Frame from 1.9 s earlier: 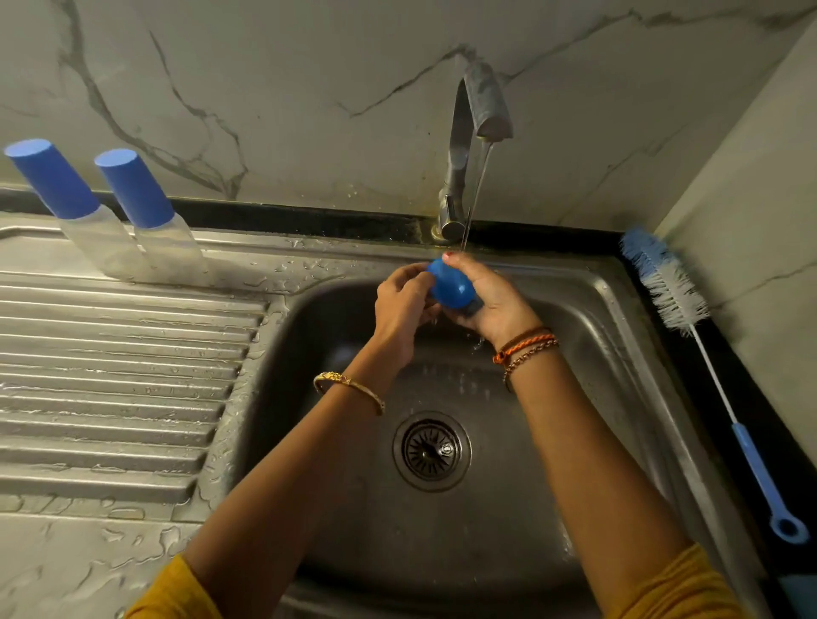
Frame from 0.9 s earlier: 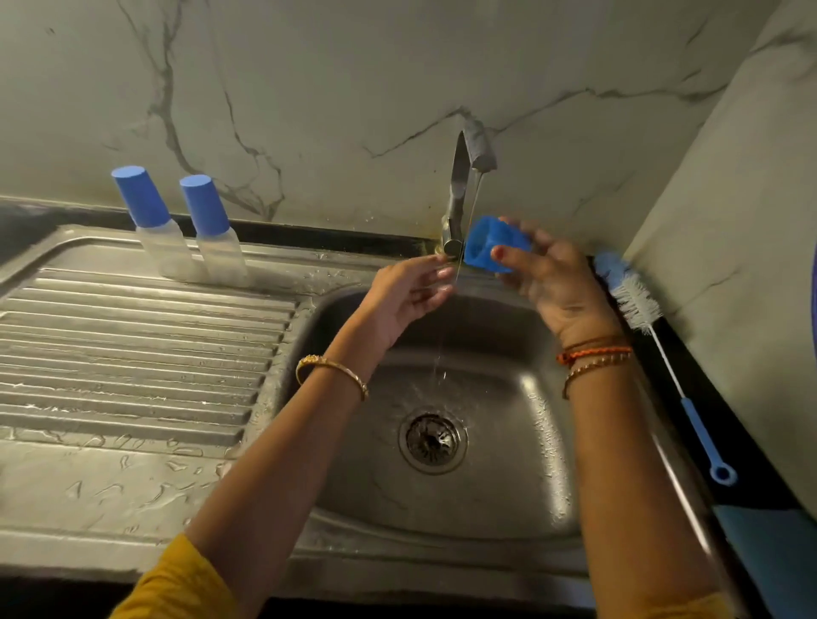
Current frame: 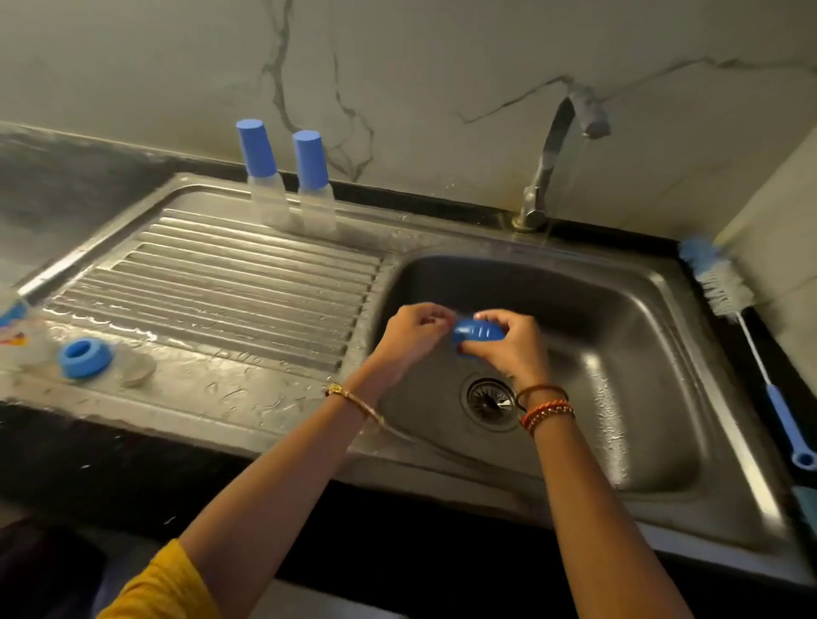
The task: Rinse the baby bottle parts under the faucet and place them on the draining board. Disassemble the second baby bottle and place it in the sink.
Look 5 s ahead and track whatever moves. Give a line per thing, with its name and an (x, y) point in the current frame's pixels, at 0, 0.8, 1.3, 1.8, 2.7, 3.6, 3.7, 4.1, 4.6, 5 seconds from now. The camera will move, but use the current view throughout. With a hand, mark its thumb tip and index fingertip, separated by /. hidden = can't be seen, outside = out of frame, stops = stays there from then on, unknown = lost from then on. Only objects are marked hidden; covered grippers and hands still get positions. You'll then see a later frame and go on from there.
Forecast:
translucent blue dome cap: (477, 332) (192, 374) (176, 370) (162, 381) stops
left hand: (448, 321)/(457, 316) (167, 337)/(170, 338) (154, 337)/(155, 331) (329, 305)/(340, 295) (503, 277)/(506, 273) (518, 269)/(523, 265) (517, 270)/(523, 266) (521, 270)/(521, 268) (465, 278)/(471, 263) (423, 294)/(426, 280)
right hand: (455, 348)/(471, 319) (154, 393)/(186, 347) (140, 388)/(186, 336) (333, 315)/(346, 287) (530, 235)/(541, 249) (535, 188)/(545, 212) (538, 187)/(545, 213) (542, 201)/(549, 229) (527, 274)/(535, 274) (472, 303)/(473, 298)

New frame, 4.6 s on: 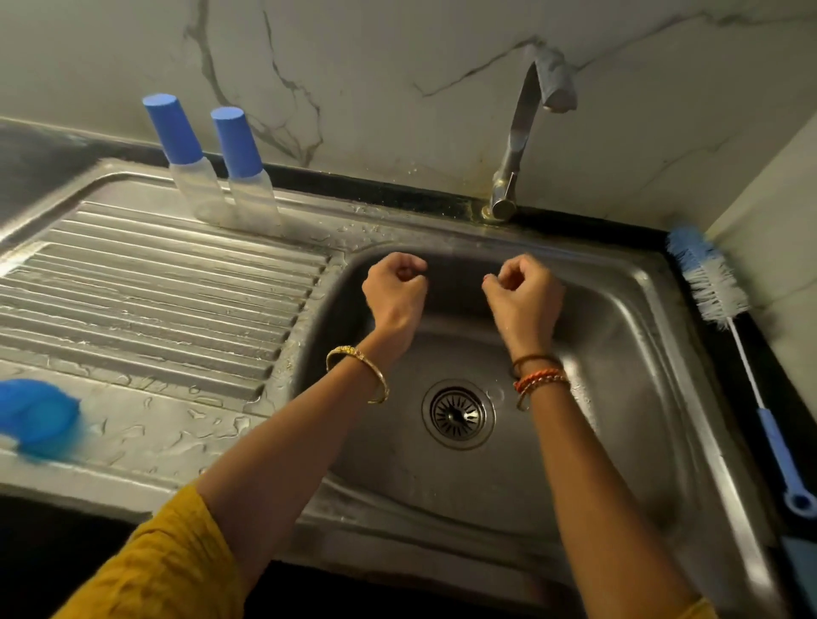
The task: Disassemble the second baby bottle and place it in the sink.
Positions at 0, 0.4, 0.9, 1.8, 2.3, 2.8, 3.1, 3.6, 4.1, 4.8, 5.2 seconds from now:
clear baby bottle body: (257, 204) (257, 204) (257, 204) (305, 190) (462, 345) (445, 371) (435, 355) (442, 364) (476, 372) (459, 388) (482, 372)
tall blue bottle cap: (236, 139) (236, 139) (236, 139) (348, 144) (517, 391) (519, 385) (547, 360) (528, 412) (538, 429) stops
light blue bottle collar ring: (245, 168) (245, 168) (245, 168) (328, 170) (495, 369) (477, 377) (449, 330) (474, 359) (495, 394) (486, 392) (508, 385)
clear silicone nipple: hidden hidden hidden hidden hidden (498, 380) (463, 311) (497, 352) hidden hidden hidden
left hand: (417, 282)/(424, 264) (368, 301)/(373, 284) (261, 202)/(221, 188) (333, 205)/(302, 157) (457, 360)/(473, 329) (465, 391)/(459, 350) (459, 379)/(442, 344) (462, 383)/(452, 349) (471, 367)/(489, 352) (457, 404)/(455, 381) (477, 365)/(466, 343)
right hand: (486, 278)/(493, 278) (424, 311)/(425, 305) (276, 196)/(306, 172) (349, 140)/(373, 129) (478, 406)/(489, 381) (498, 399)/(502, 377) (518, 352)/(535, 337) (507, 435)/(528, 399) (467, 420)/(468, 401) (486, 395)/(488, 380) (480, 407)/(497, 392)

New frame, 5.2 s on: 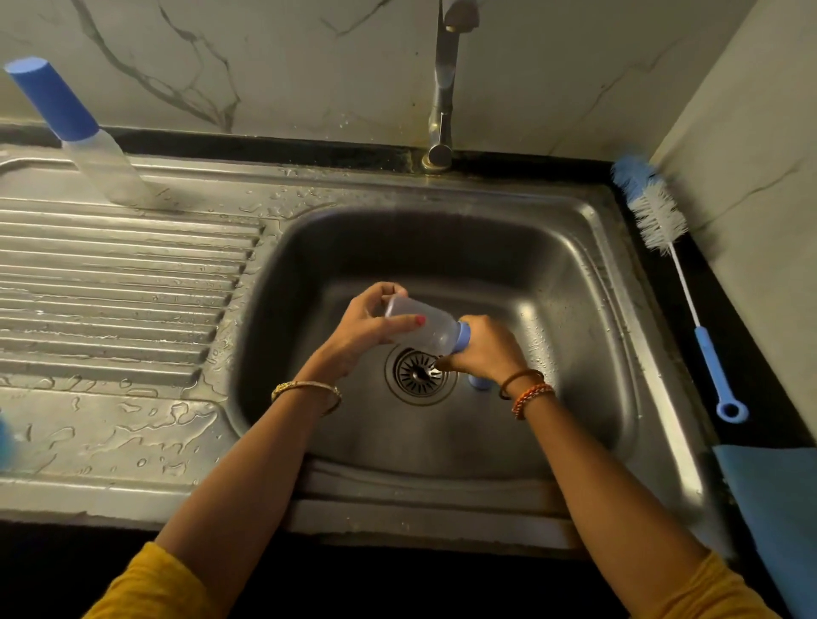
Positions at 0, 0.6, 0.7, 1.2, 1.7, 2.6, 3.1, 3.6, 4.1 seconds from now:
clear baby bottle body: (423, 327) (411, 328) (406, 326) (387, 412) stops
light blue bottle collar ring: (462, 337) (457, 330) (460, 323) (467, 321) (446, 326) (446, 283) (447, 288) (452, 292) (430, 295)
clear silicone nipple: hidden hidden hidden (472, 345) (460, 346) (451, 303) (451, 301) (461, 306) (433, 303)
left hand: (423, 321)/(411, 300) (406, 296)/(399, 321) (381, 293)/(383, 333) (379, 356)/(351, 375) (392, 342)/(373, 326) (439, 294)/(451, 275) (438, 290)/(448, 275) (457, 302)/(462, 283) (438, 297)/(438, 284)
right hand: (434, 362)/(451, 345) (446, 343)/(451, 318) (462, 325)/(454, 301) (448, 296)/(452, 318) (446, 297)/(444, 313) (458, 295)/(448, 278) (442, 295)/(448, 283) (449, 299)/(450, 284) (445, 294)/(431, 281)

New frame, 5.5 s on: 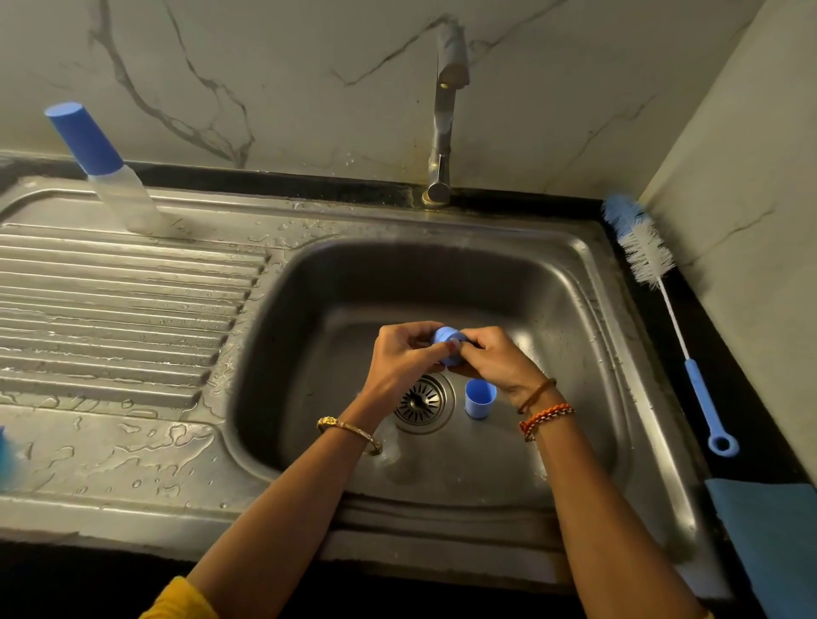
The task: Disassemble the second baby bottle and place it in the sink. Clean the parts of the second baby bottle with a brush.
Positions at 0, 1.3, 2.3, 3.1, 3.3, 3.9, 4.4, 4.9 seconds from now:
clear baby bottle body: (396, 449) (396, 449) hidden (381, 450) (383, 448) (368, 356) (210, 236) (205, 212)
light blue bottle collar ring: (448, 343) (427, 377) (439, 431) stops
clear silicone nipple: (449, 346) (389, 328) hidden hidden hidden hidden (376, 408) (376, 408)
blue and white bottle brush: (674, 319) (674, 319) (674, 319) (671, 318) (656, 319) (534, 305) (456, 319) (446, 322)
left hand: (458, 343)/(460, 334) (399, 333)/(384, 332) (380, 364)/(367, 331) (377, 399)/(356, 382) (396, 412)/(352, 389) (373, 326)/(351, 331) (233, 190)/(248, 222) (237, 175)/(237, 213)
right hand: (454, 345)/(443, 345) (424, 393)/(432, 373) (425, 412)/(431, 395) (639, 377)/(650, 357) (658, 384)/(657, 359) (574, 346)/(566, 351) (493, 350)/(498, 366) (490, 352)/(497, 361)

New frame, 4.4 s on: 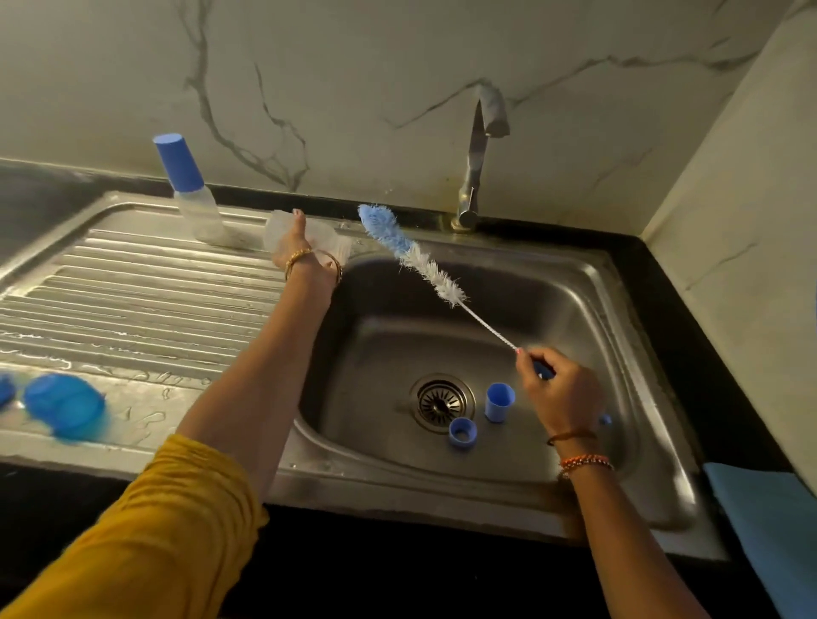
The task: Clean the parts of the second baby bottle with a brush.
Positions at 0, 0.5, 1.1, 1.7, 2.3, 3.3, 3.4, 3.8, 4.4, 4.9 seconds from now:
clear baby bottle body: (306, 240) (302, 223) (350, 216) (336, 232) (331, 231) (359, 210) (356, 216) (342, 231) (344, 233) (349, 230)
blue and white bottle brush: (485, 324) (477, 326) (451, 332) (462, 304) (451, 325) (448, 336) (444, 341) (453, 323) (465, 311) (451, 332)
left hand: (308, 208)/(310, 236) (312, 197)/(300, 228) (359, 207)/(374, 216) (347, 193)/(344, 229) (347, 207)/(331, 226) (378, 198)/(364, 206) (375, 209)/(356, 210) (351, 217)/(343, 230) (363, 209)/(343, 225) (368, 214)/(357, 222)
right hand: (519, 350)/(523, 364) (517, 351)/(523, 359) (478, 362)/(490, 381) (515, 343)/(517, 354) (501, 353)/(502, 361) (486, 361)/(491, 385) (481, 363)/(487, 389) (499, 345)/(499, 363) (515, 344)/(514, 350) (486, 360)/(494, 375)

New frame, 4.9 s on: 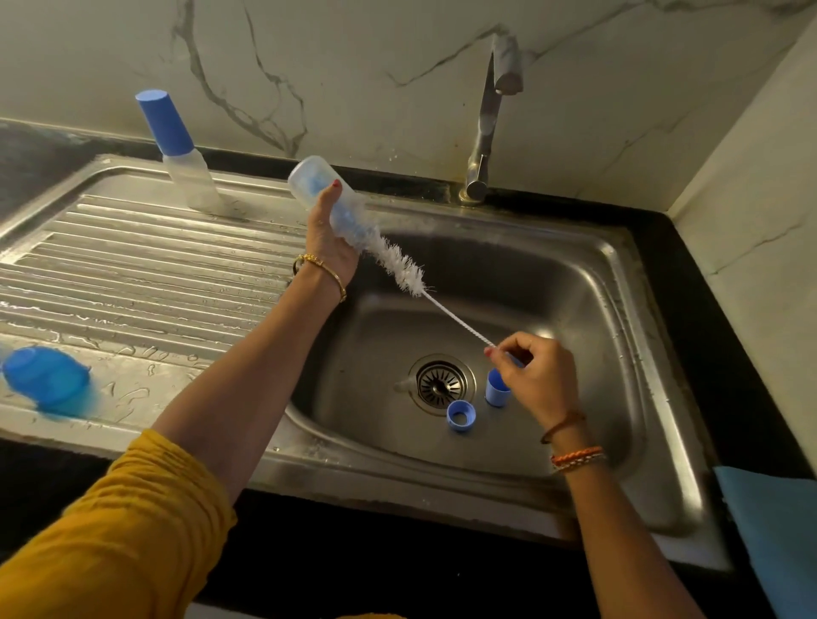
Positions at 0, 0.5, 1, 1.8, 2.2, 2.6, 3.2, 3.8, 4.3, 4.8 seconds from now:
clear baby bottle body: (331, 200) (337, 182) (330, 176) (373, 263) (441, 274) (493, 271) (417, 351) (474, 392) stops
light blue bottle collar ring: (461, 415) (461, 415) (461, 415) (461, 415) (461, 415) (461, 415) (461, 415) (465, 417) (429, 318) (379, 206)
blue and white bottle brush: (451, 314) (454, 301) (456, 319) (555, 326) (635, 288) (667, 298) (645, 280) (596, 277) (586, 285) (529, 290)
left hand: (352, 183)/(351, 191) (354, 169)/(356, 187) (350, 180)/(367, 182) (399, 238)/(365, 257) (429, 277)/(419, 290) (442, 304)/(437, 312) (385, 344)/(354, 357) (464, 436)/(471, 400) (446, 315)/(429, 310) (373, 196)/(387, 194)
right hand: (486, 346)/(494, 362) (486, 337)/(494, 362) (493, 349)/(510, 376) (586, 356)/(583, 386) (661, 329)/(650, 320) (690, 339)/(685, 328) (665, 320)/(658, 317) (623, 310)/(613, 321) (616, 320)/(616, 351) (573, 314)/(572, 334)

